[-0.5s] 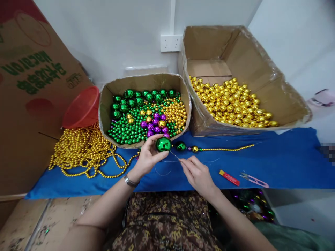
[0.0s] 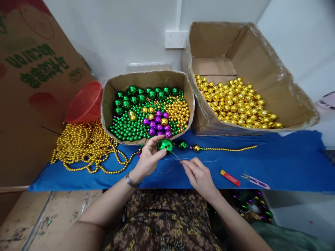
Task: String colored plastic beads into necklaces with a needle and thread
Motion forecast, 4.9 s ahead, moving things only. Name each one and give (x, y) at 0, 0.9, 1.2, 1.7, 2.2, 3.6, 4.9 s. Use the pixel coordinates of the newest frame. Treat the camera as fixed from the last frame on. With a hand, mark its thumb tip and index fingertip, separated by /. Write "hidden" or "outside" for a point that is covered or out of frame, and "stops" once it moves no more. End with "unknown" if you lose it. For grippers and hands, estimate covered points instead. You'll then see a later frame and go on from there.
long threaded needle: (176, 156) (172, 158) (172, 158) (175, 158) (177, 161) (186, 140) hidden
large green bead: (165, 146) (150, 152) (153, 153) (154, 151) (164, 153) (195, 151) (182, 160)
small gold bead: hidden hidden hidden hidden hidden (176, 124) (177, 156)
left hand: (166, 149)/(163, 136) (146, 153)/(150, 141) (151, 153)/(154, 141) (155, 153)/(154, 140) (168, 160)/(161, 141) (177, 123)/(178, 121) (176, 153)/(176, 154)
right hand: (184, 165)/(180, 161) (191, 167)/(185, 163) (193, 167)/(186, 163) (197, 164)/(189, 161) (189, 167)/(183, 164) (203, 160)/(197, 158) (190, 163)/(185, 158)

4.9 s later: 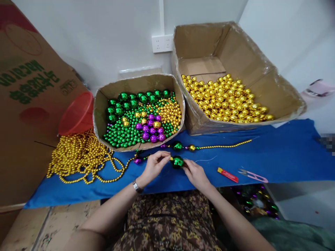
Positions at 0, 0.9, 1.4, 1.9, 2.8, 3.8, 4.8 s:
large green bead: (177, 162) (183, 158) (188, 155) stops
medium purple bead: hidden (148, 135) (148, 139) (155, 145) (173, 156) (175, 152) (176, 152)
medium gold bead: (157, 125) (157, 125) (157, 125) (157, 125) (157, 125) (156, 126) (154, 137)
left hand: (170, 156)/(170, 157) (151, 137)/(150, 130) (150, 143)/(148, 134) (157, 147)/(157, 135) (142, 137)/(144, 134) (154, 130)/(157, 123) (157, 141)/(156, 130)
right hand: (185, 165)/(181, 160) (178, 160)/(173, 156) (178, 160)/(174, 156) (178, 160)/(173, 156) (179, 161)/(176, 157) (181, 158)/(177, 156) (182, 158)/(180, 155)

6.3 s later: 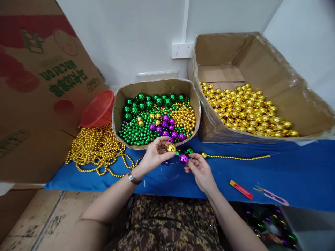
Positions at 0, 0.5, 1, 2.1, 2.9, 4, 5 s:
long threaded needle: (179, 155) (186, 155) (184, 156) (179, 158) (181, 169) outside (323, 154)
large green bead: (201, 161) (201, 161) (201, 161) (201, 161) (201, 161) (196, 176) (163, 166)
medium purple bead: (184, 159) (190, 159) (188, 160) (184, 161) (185, 173) hidden (167, 165)
small green bead: (177, 153) (185, 153) (183, 154) (177, 155) (181, 168) hidden (173, 166)
medium gold bead: (171, 149) (180, 147) (177, 148) (170, 151) (177, 164) (203, 176) (179, 166)
small purple bead: hidden hidden hidden (160, 143) (173, 161) (208, 173) (187, 167)
left hand: (175, 153)/(170, 139) (127, 122)/(129, 122) (131, 121)/(130, 120) (159, 141)/(158, 140) (174, 158)/(172, 157) (209, 185)/(209, 173) (158, 164)/(164, 154)
right hand: (188, 160)/(189, 156) (193, 161)/(193, 156) (192, 162)/(192, 157) (191, 162)/(190, 159) (191, 172)/(187, 167) (270, 152)/(255, 148) (294, 158)/(288, 160)

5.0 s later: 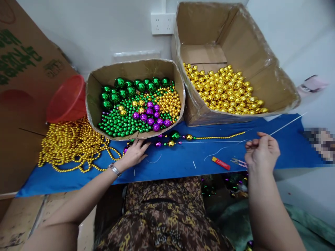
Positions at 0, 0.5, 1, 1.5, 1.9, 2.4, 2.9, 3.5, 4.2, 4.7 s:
long threaded needle: (285, 125) (285, 127) (283, 123) (262, 124) (260, 121) (253, 130) (193, 125) (177, 135) (206, 135) (206, 134)
large green bead: (151, 154) (138, 153) stops
large green bead: hidden hidden hidden hidden hidden hidden (156, 83) (184, 128) (188, 129) (192, 129)
left hand: (147, 153)/(151, 142) (133, 155)/(145, 146) (135, 157)/(136, 145) (145, 124)/(144, 126) (142, 100)/(141, 98) (156, 91)/(154, 81) (159, 86)/(155, 80) (160, 117)/(166, 114) (188, 136)/(189, 128) (194, 131)/(193, 122)
right hand: (263, 132)/(259, 134) (264, 134)/(260, 134) (262, 131)/(257, 132) (247, 135)/(241, 128) (237, 142)/(232, 134) (234, 147)/(228, 138) (207, 144)/(201, 138) (187, 141)/(182, 137) (219, 141)/(212, 138) (212, 151)/(207, 147)

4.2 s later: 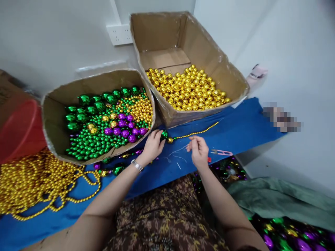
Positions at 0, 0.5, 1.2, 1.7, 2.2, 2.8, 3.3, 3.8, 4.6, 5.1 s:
long threaded needle: (181, 137) (179, 137) (157, 152) (156, 153) (155, 155) (146, 146) (144, 142) (151, 137) (147, 145) (157, 147)
large green bead: (164, 135) (166, 134) (126, 141) (123, 146) (125, 153) (145, 156) (145, 153) (154, 147) (148, 151) (155, 161)
small gold bead: hidden hidden hidden hidden hidden hidden hidden (140, 119) (141, 141) hidden
left hand: (165, 142)/(165, 133) (167, 137)/(165, 127) (127, 134)/(132, 136) (132, 141)/(132, 136) (139, 150)/(135, 141) (123, 143)/(124, 139) (135, 126)/(137, 126) (138, 121)/(141, 119) (138, 139)/(140, 137) (147, 150)/(149, 150)
right hand: (192, 141)/(187, 139) (187, 152)/(183, 149) (171, 163)/(165, 161) (169, 163)/(164, 161) (164, 162)/(160, 161) (165, 159)/(163, 160) (165, 158)/(162, 157) (169, 154)/(167, 154) (165, 156)/(161, 154) (165, 155)/(160, 150)

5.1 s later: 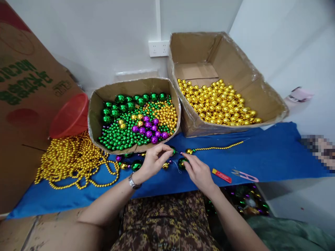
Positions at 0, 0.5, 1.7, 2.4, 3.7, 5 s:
long threaded needle: (178, 152) (185, 138) (171, 150) (170, 154) (160, 150) (159, 148)
medium purple bead: (165, 135) (167, 134) (159, 135) (160, 145) (168, 157) (169, 156)
small green bead: hidden hidden hidden hidden (148, 142) (162, 151)
medium gold bead: (123, 126) (123, 126) (123, 126) (123, 126) (123, 126) (146, 141)
left hand: (172, 152)/(173, 153) (167, 136)/(169, 132) (158, 132)/(158, 132) (163, 146)/(160, 141) (147, 141)/(149, 138) (144, 138)/(147, 134)
right hand: (185, 162)/(181, 155) (189, 152)/(183, 148) (180, 162)/(176, 160) (177, 162)/(174, 159) stops

